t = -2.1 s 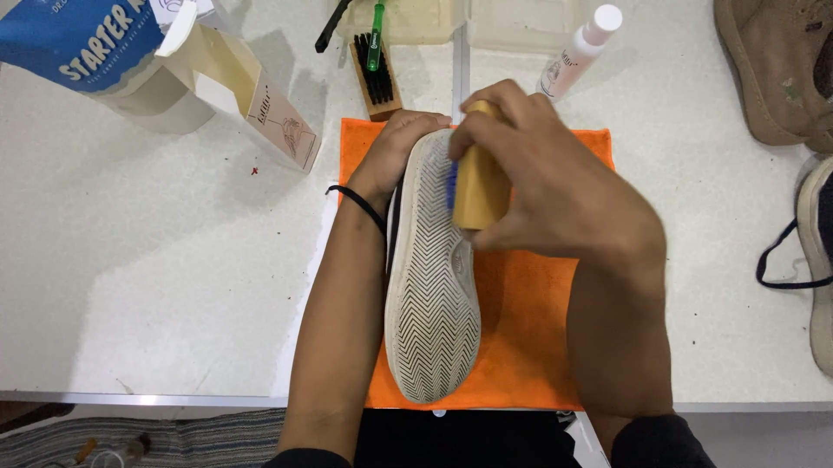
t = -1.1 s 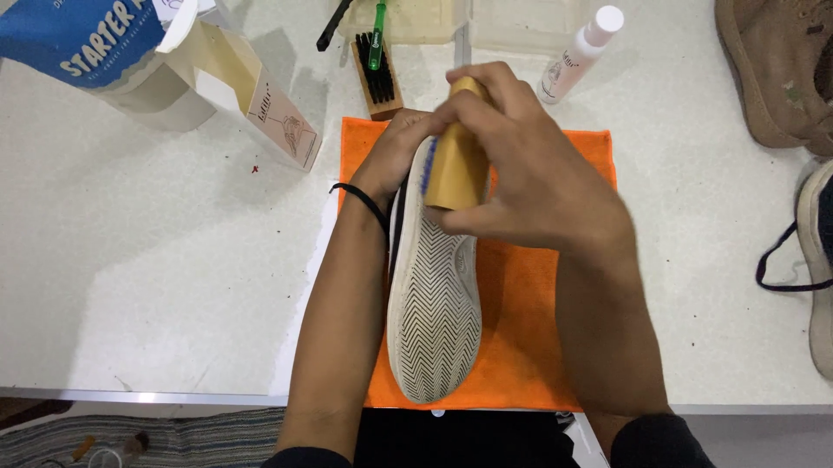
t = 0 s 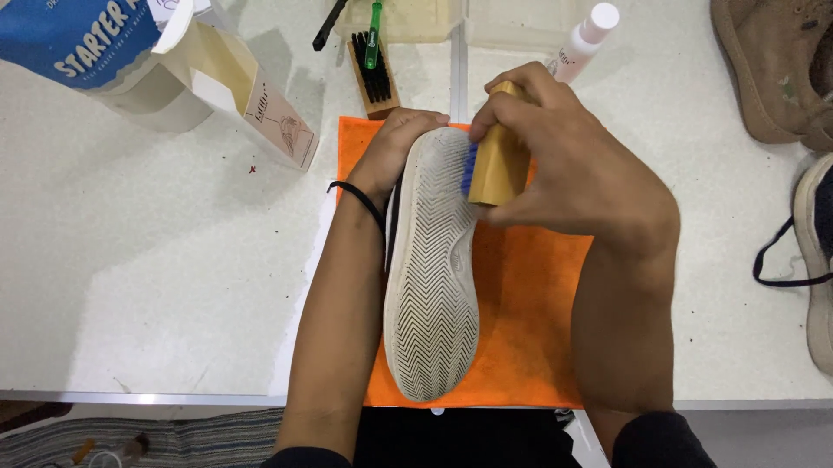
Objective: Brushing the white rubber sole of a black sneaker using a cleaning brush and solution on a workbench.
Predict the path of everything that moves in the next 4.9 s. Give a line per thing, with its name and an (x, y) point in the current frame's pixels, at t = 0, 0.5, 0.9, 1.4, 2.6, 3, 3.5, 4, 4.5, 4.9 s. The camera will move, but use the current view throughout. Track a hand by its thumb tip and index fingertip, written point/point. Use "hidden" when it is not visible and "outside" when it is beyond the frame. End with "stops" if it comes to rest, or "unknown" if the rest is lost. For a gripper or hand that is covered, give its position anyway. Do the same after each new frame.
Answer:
wooden brush with blue bristles: (496, 149) (485, 140) (484, 136) (477, 142) (484, 132) (440, 139) (483, 195) (494, 171) (503, 156) (489, 175)
left hand: (449, 117)/(427, 145) (448, 118)/(443, 144) (446, 117)/(445, 138) (446, 119)/(457, 132) (445, 116)/(440, 139) (428, 112)/(438, 129) (446, 117)/(443, 142) (440, 120)/(443, 140) (442, 119)/(446, 139) (445, 121)/(449, 144)
right hand: (483, 219)/(470, 139) (476, 210)/(471, 126) (475, 203)/(473, 119) (464, 217)/(458, 131) (462, 203)/(483, 65) (404, 201)/(404, 101) (478, 272)/(487, 164) (484, 236)/(490, 149) (484, 233)/(501, 134) (477, 250)/(482, 155)

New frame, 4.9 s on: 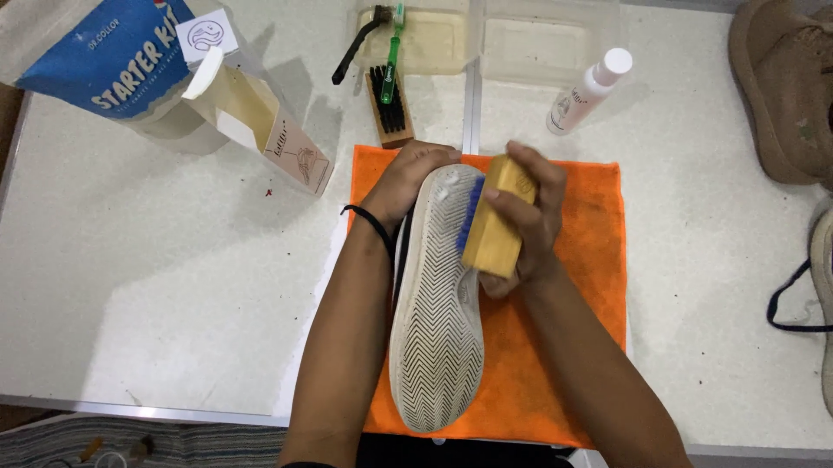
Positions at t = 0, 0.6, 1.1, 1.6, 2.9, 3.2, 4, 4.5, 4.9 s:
wooden brush with blue bristles: (496, 217) (504, 194) (498, 185) (483, 140) (489, 194) (482, 221) (477, 240) (482, 231) (486, 227)
right hand: (481, 290)/(490, 196) (486, 272)/(500, 171) (466, 243)/(522, 137) (465, 200)/(505, 76) (485, 261)/(477, 170) (478, 292)/(458, 207) (477, 306)/(442, 235) (478, 302)/(457, 219) (481, 297)/(460, 218)

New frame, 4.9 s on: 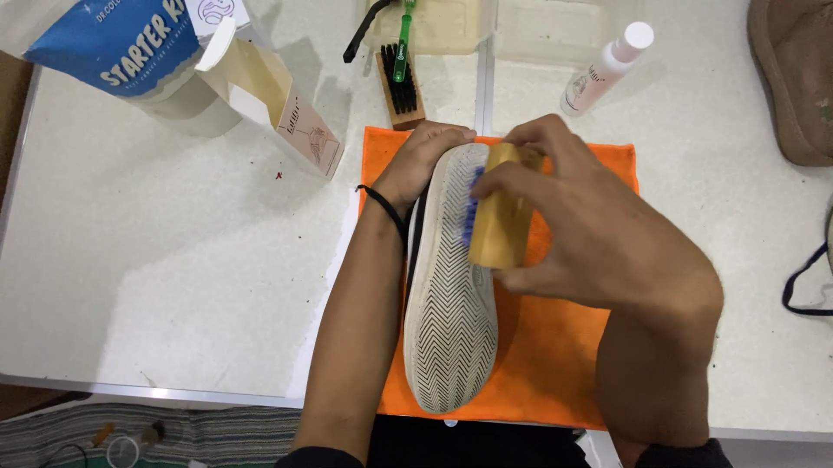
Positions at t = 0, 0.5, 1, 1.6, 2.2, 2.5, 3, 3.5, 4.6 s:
wooden brush with blue bristles: (502, 205) (503, 204) (500, 195) (467, 184) (480, 144) (458, 199) (463, 229) (476, 217) (484, 208)
left hand: (473, 134)/(467, 159) (472, 134)/(473, 156) (468, 134)/(479, 142) (465, 132)/(459, 156) (463, 132)/(441, 158) (461, 136)/(461, 160) (467, 131)/(467, 145) (460, 132)/(471, 136) (464, 133)/(476, 138)
right hand: (497, 277)/(476, 196) (499, 277)/(481, 196) (493, 263)/(474, 184) (418, 221)/(436, 122) (441, 154)/(479, 92) (422, 217)/(448, 178) (445, 252)/(454, 218) (448, 256)/(475, 208) (462, 243)/(472, 196)

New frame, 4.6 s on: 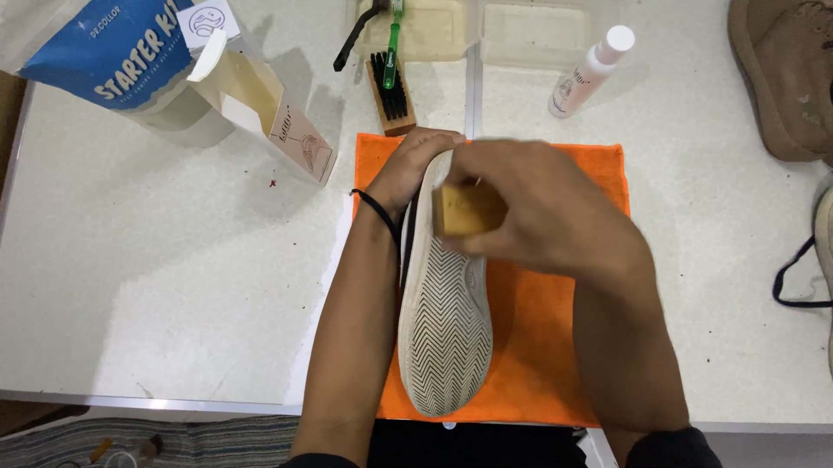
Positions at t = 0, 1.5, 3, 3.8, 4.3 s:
wooden brush with blue bristles: (474, 209) (492, 182) (459, 226) (487, 208) (479, 200)
left hand: (454, 137)/(466, 141) (453, 139)/(468, 143) (462, 137)/(446, 165) (459, 139)/(468, 147) (458, 141)/(473, 147)
right hand: (453, 244)/(461, 197) (466, 210)/(481, 169) (444, 259)/(443, 210) (457, 242)/(485, 199) (445, 239)/(485, 196)

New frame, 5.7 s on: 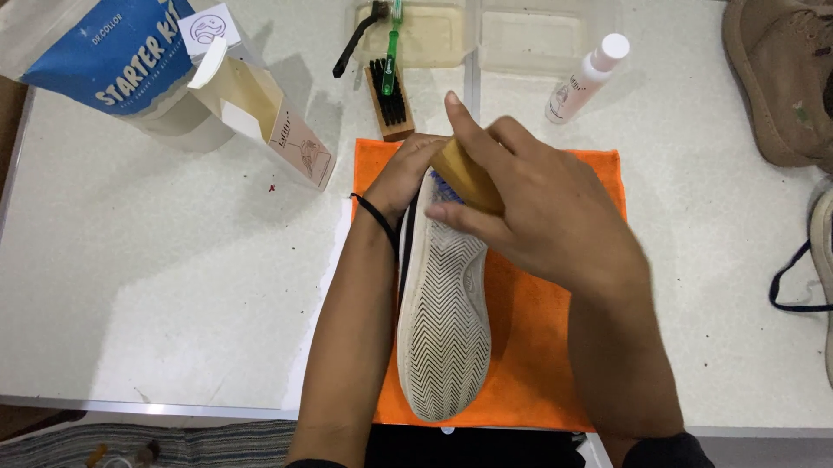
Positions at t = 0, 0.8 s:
left hand: (455, 141)/(431, 167) (459, 148)/(473, 154)
right hand: (433, 213)/(447, 97) (475, 254)/(471, 119)

